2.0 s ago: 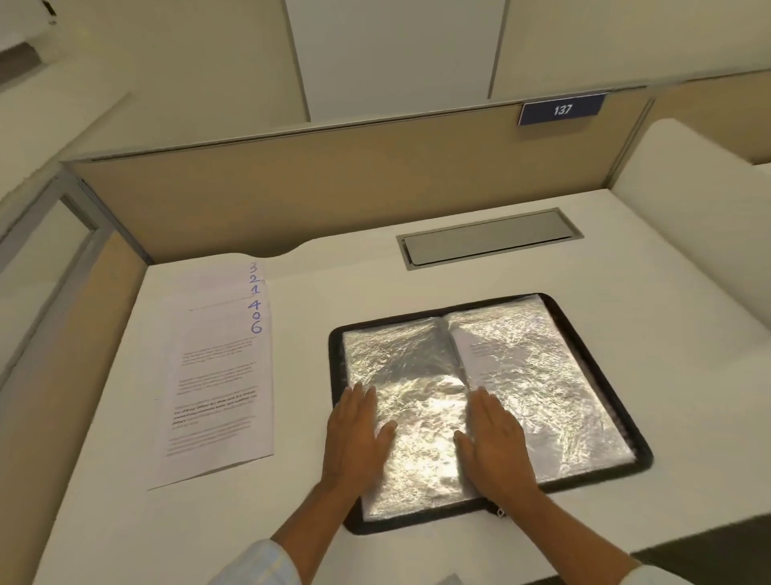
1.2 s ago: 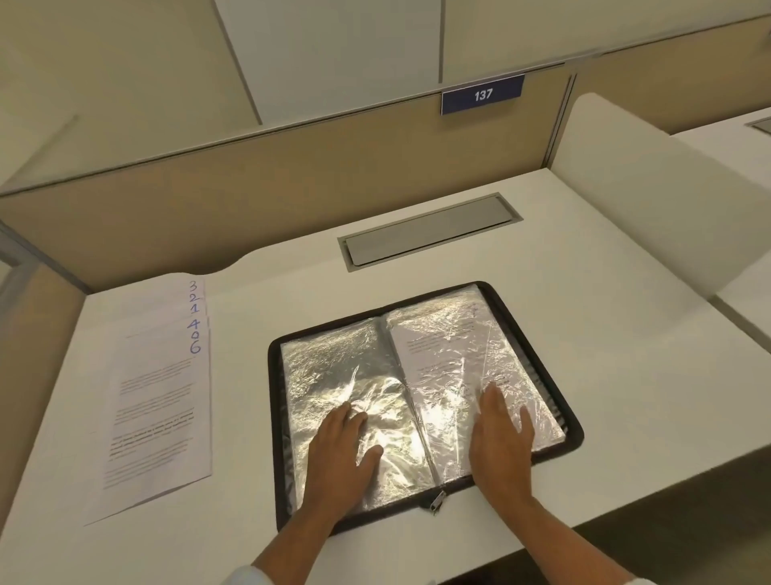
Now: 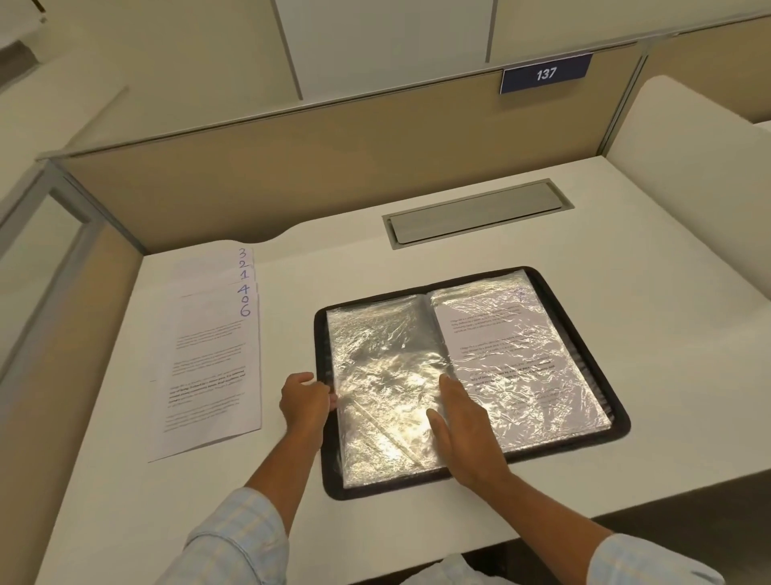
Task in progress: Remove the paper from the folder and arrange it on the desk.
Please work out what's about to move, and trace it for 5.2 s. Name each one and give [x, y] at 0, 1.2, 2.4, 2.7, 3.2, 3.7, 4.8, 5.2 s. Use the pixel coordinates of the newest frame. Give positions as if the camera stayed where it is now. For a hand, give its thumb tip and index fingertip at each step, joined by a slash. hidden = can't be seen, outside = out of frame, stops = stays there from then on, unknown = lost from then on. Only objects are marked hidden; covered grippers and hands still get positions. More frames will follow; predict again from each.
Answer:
printed sheet numbered 7: [516, 365] [516, 365] [517, 363] [515, 366] [504, 315] [485, 272] [426, 233] [372, 302]
left hand: [318, 389]/[311, 374] [408, 338]/[407, 330] [472, 285]/[478, 287] [474, 298]/[477, 295] [465, 259]/[464, 260] [444, 219]/[429, 209] [375, 251]/[382, 245] [322, 310]/[326, 300]
right hand: [432, 408]/[441, 376] [467, 348]/[468, 321] [522, 297]/[523, 287] [523, 296]/[534, 275] [525, 262]/[530, 252] [508, 248]/[505, 249] [471, 243]/[463, 241] [418, 309]/[417, 313]

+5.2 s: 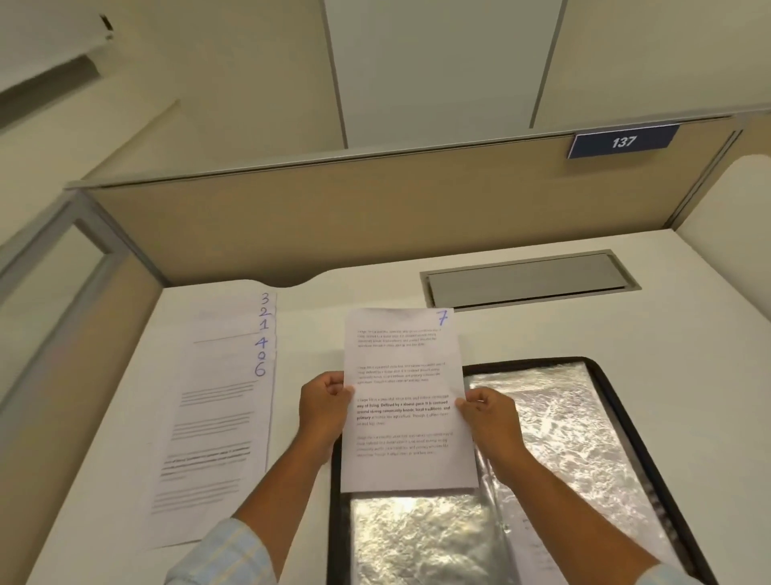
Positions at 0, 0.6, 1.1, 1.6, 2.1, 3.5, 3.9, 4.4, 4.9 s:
printed sheet numbered 7: [406, 398] [262, 468] [216, 468] [216, 467] [213, 463] [201, 458] stops
clear plastic sleeve: [572, 476] [572, 476] [572, 476] [572, 476] [572, 476] [551, 479] [463, 450] [414, 495] [414, 494]
left hand: [345, 392]/[351, 381] [188, 449]/[199, 452] [145, 460]/[153, 456] [147, 455]/[143, 452] [227, 468]/[208, 448] [476, 537]/[457, 497] [497, 480]/[461, 447] [366, 494]/[364, 482] [367, 482]/[353, 454]
right hand: [458, 405]/[456, 411] [312, 463]/[308, 472] [264, 458]/[263, 468] [258, 460]/[271, 467] [295, 482]/[315, 436] [579, 538]/[586, 500] [473, 556]/[466, 501] [479, 547]/[497, 494] outside/[439, 529]

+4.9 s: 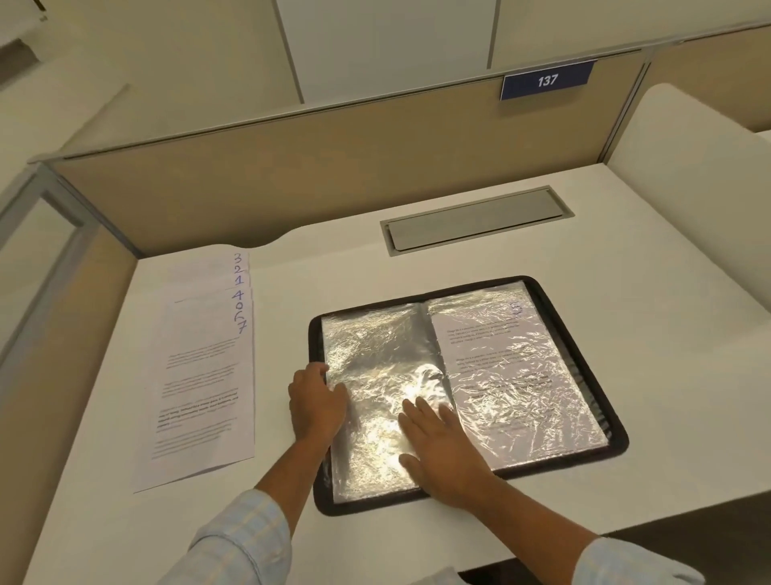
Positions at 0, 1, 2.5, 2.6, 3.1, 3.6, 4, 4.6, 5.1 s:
printed sheet numbered 5: [514, 381] [514, 381] [513, 375] [514, 372] [490, 313] [476, 274] [468, 216] [434, 222] [381, 307]
clear plastic sleeve: [514, 376] [514, 376] [510, 377] [512, 373] [503, 363] stops
left hand: [341, 387]/[327, 368] [465, 305]/[459, 295] [470, 305]/[475, 303] [472, 302]/[475, 301] [466, 253]/[465, 253] [434, 222]/[419, 215] [430, 236]/[431, 228] [385, 239]/[389, 234] [329, 311]/[335, 306]
right hand: [405, 455]/[405, 418] [524, 314]/[523, 301] [532, 300]/[528, 288] [533, 295]/[531, 285] [517, 265]/[520, 258] [513, 242]/[508, 243] [513, 197]/[510, 194] [487, 225]/[481, 226] [429, 302]/[425, 302]

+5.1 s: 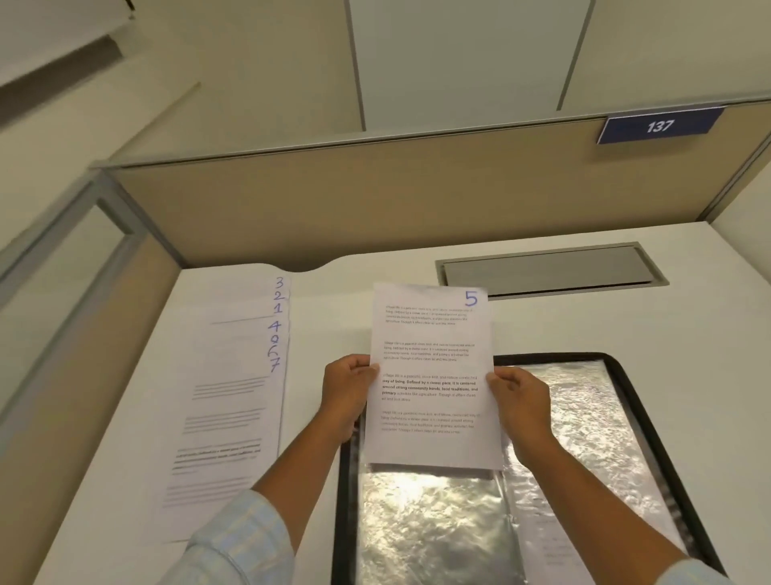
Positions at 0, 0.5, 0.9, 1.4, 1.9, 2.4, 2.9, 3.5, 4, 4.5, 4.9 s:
printed sheet numbered 5: [432, 376] [326, 429] [254, 462] [243, 463] [244, 461] [231, 459] [207, 455] stops
clear plastic sleeve: [584, 476] [584, 476] [584, 476] [584, 476] [584, 476] [584, 476] [584, 476] [570, 476] [515, 459] [415, 471] [419, 475]
left hand: [372, 372]/[379, 367] [252, 426]/[260, 430] [167, 456]/[175, 457] [154, 466]/[159, 466] [169, 466]/[156, 458] [240, 459]/[217, 430] [385, 473]/[361, 427] [492, 537]/[475, 483] [530, 502]/[494, 460] [407, 460]/[377, 435] [368, 474]/[356, 453]
right hand: [490, 379]/[485, 379] [372, 431]/[367, 439] [288, 455]/[290, 461] [268, 456]/[273, 464] [269, 468]/[279, 468] [314, 476]/[334, 426] [457, 500]/[491, 454] [619, 563]/[636, 533] [536, 547]/[532, 492] [474, 570]/[486, 505] [483, 547]/[490, 493]

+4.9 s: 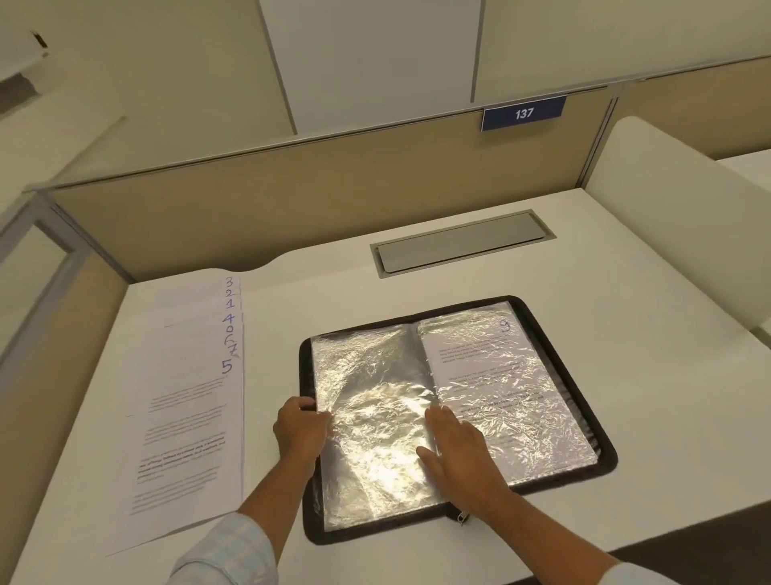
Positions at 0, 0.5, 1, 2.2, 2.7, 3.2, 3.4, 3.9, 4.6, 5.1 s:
printed sheet numbered 9: [504, 396] [504, 396] [504, 396] [499, 405] [496, 386] [476, 327] [470, 312] [456, 263] [410, 272] [331, 364]
left hand: [326, 418]/[314, 403] [349, 393]/[332, 369] [427, 348]/[418, 325] [460, 329]/[463, 324] [460, 310]/[458, 314] [448, 260]/[452, 265] [442, 246]/[447, 247] [420, 262]/[416, 255] [369, 286]/[370, 281] [274, 373]/[279, 364]
right hand: [421, 444]/[427, 409] [439, 417]/[444, 386] [480, 362]/[484, 337] [499, 337]/[507, 334] [505, 315]/[515, 294] [505, 275]/[506, 264] [495, 275]/[492, 271] [490, 230]/[487, 230] [460, 276]/[460, 274] [380, 360]/[374, 367]

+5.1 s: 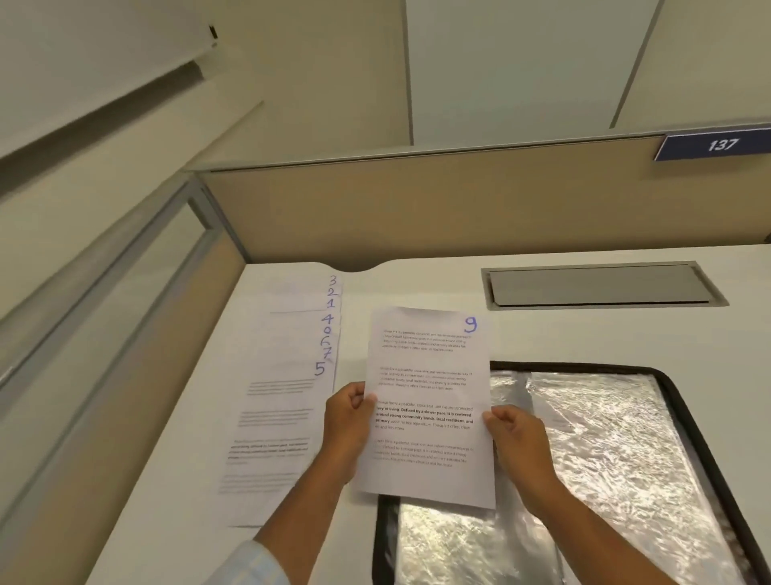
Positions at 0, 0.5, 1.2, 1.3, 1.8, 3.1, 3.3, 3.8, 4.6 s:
printed sheet numbered 9: [428, 405] [293, 455] [261, 462] [260, 461] [258, 461] [265, 451] stops
clear plastic sleeve: [620, 476] [620, 476] [620, 476] [620, 476] [620, 476] [620, 476] [620, 476] [618, 497] [549, 466]
left hand: [367, 399]/[375, 391] [244, 443]/[253, 446] [216, 455]/[219, 449] [217, 454]/[219, 446] [219, 449]/[205, 441] [547, 451]/[526, 412] [556, 463]/[527, 413] [555, 468]/[524, 412] [529, 445]/[538, 441]
right hand: [485, 417]/[476, 424] [355, 459]/[354, 465] [308, 460]/[319, 465] [303, 465]/[315, 466] [307, 466]/[323, 466] [623, 446]/[642, 406] [640, 442]/[652, 395] [660, 457]/[687, 422] [593, 485]/[597, 458]

